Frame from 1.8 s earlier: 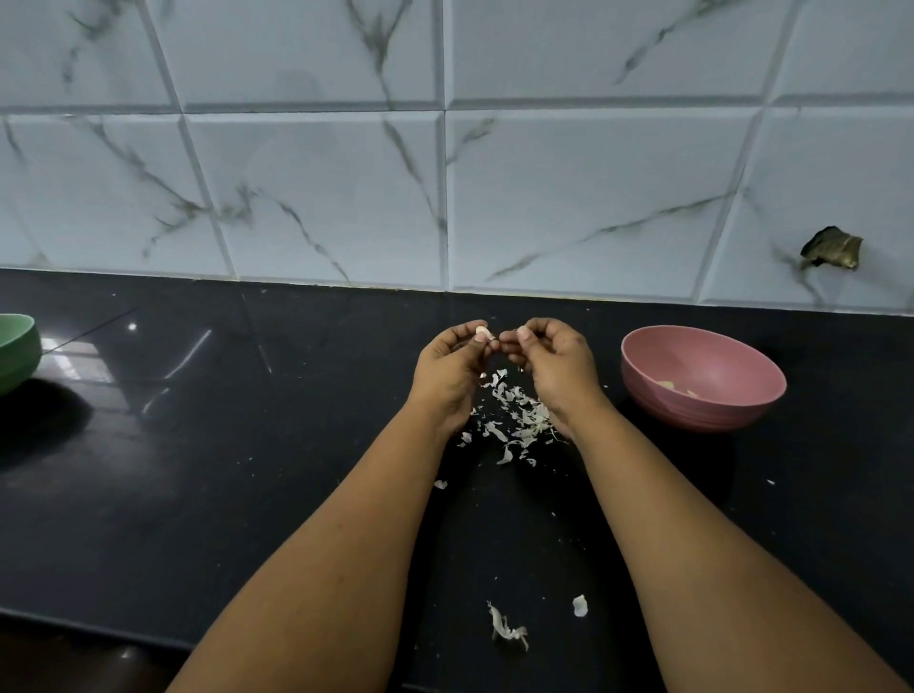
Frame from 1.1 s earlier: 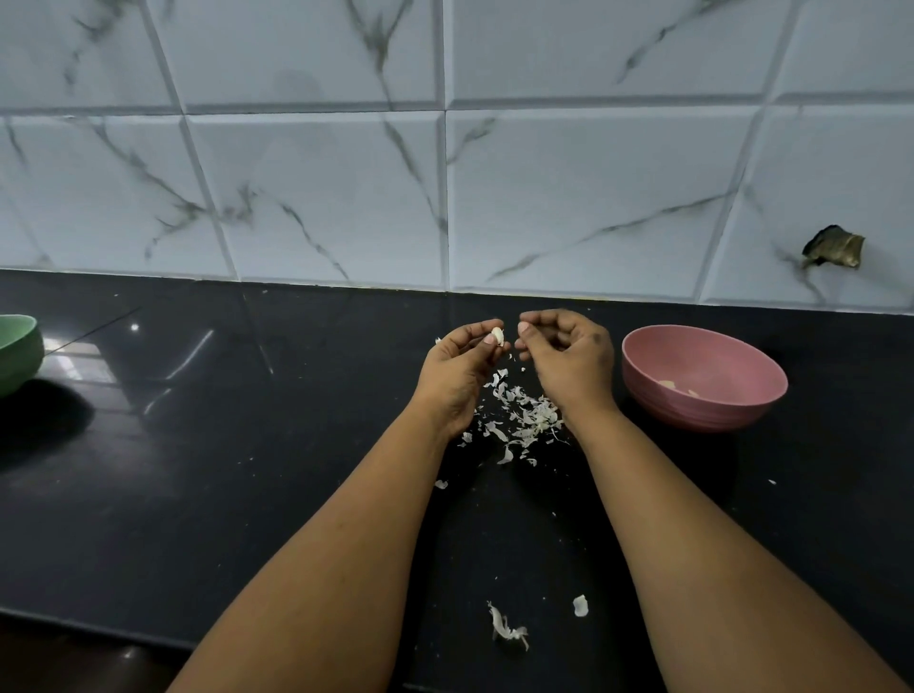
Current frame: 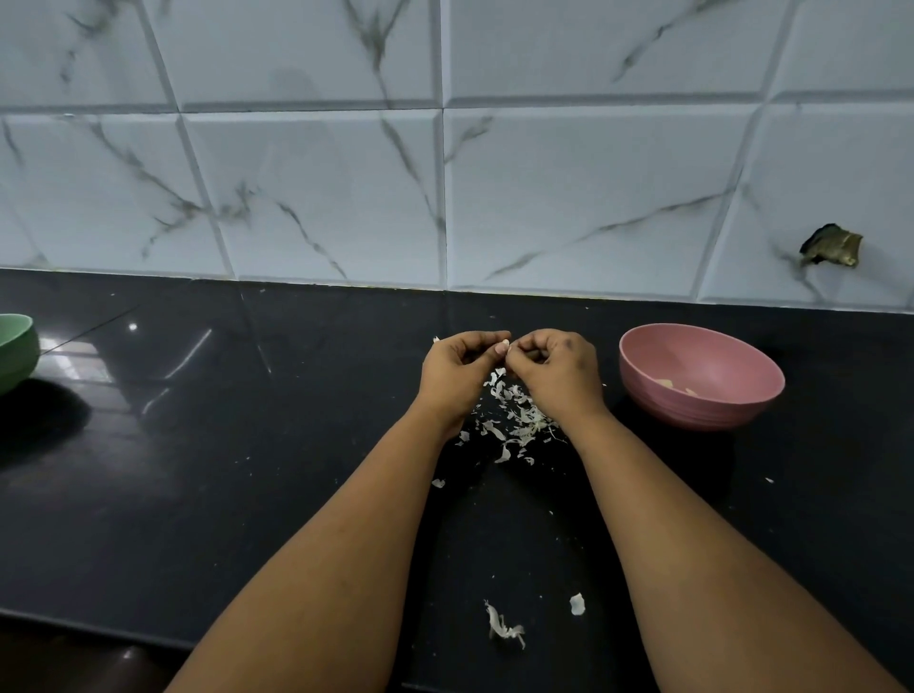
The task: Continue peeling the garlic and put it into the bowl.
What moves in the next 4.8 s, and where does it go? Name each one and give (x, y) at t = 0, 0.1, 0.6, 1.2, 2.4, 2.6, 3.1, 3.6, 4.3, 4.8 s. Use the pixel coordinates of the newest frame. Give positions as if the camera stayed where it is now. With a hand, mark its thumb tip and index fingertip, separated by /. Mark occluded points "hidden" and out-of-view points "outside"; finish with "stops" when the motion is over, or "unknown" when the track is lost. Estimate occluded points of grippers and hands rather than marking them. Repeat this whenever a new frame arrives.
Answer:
left hand: (504, 346)/(507, 337) (502, 346)/(508, 337) (504, 347)/(512, 337) (492, 352)/(507, 346) (491, 347)/(493, 336) (490, 347)/(492, 338) (480, 333)/(493, 340) (502, 345)/(504, 344) (494, 337)/(497, 336) (491, 338)/(501, 332)
right hand: (505, 346)/(508, 356) (505, 344)/(508, 355) (531, 339)/(521, 364) (518, 334)/(514, 328) (495, 350)/(500, 332) (495, 351)/(499, 337) (498, 345)/(492, 333) (504, 346)/(513, 342) (505, 336)/(508, 336) (500, 338)/(509, 338)

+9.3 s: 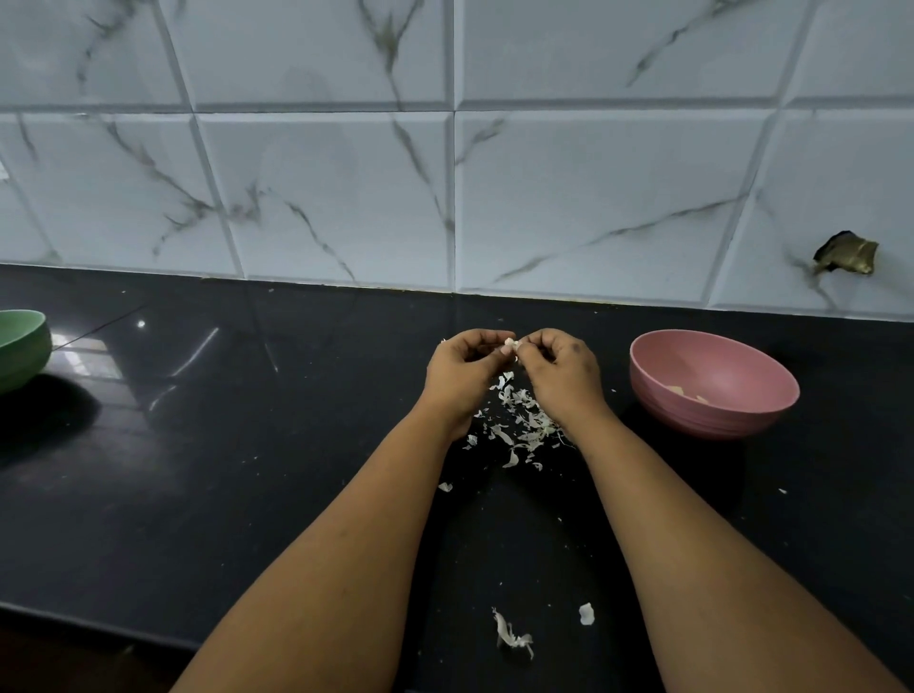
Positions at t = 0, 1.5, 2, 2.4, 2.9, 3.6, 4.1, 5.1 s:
right hand: (518, 340)/(516, 352) (520, 345)/(517, 353) (518, 345)/(516, 355) (519, 348)/(516, 355) (518, 358)/(516, 365) (522, 350)/(517, 360) (540, 343)/(540, 373) (515, 350)/(522, 347)

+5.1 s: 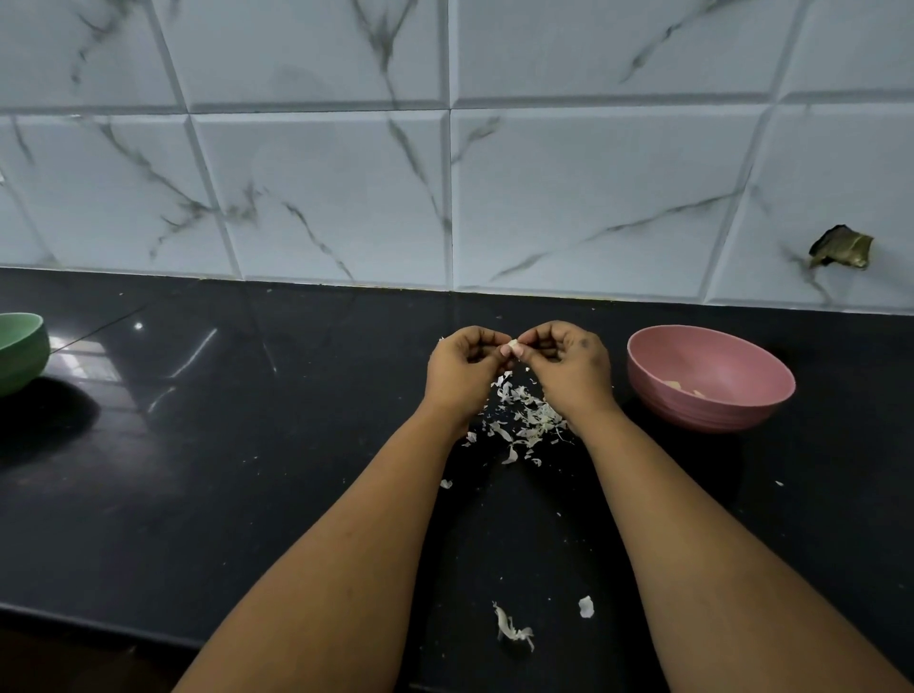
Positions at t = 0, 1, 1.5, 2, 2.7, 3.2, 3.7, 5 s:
small white garlic clove: (511, 346) (509, 335) (489, 325) (508, 334) stops
left hand: (506, 352)/(509, 346) (508, 343)/(510, 337) (488, 331)/(490, 325) (504, 340)/(510, 336) stops

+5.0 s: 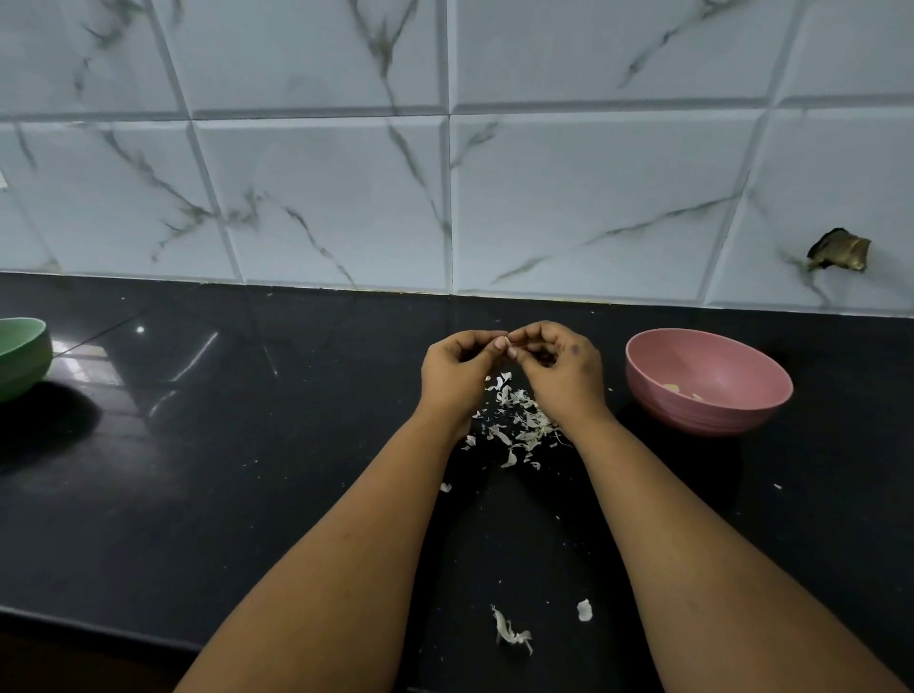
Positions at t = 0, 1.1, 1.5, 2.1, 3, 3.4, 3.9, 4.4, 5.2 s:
left hand: (501, 345)/(508, 341) (497, 338)/(503, 341) (504, 338)/(505, 344) (491, 338)/(497, 346) (484, 340)/(495, 362) (485, 337)/(472, 370) (508, 336)/(504, 339) (498, 336)/(503, 341) (496, 336)/(502, 343)
right hand: (511, 350)/(511, 342) (512, 341)/(511, 335) (509, 341)/(508, 333) (503, 345)/(502, 337) (502, 342)/(491, 336) (508, 343)/(503, 336) stops

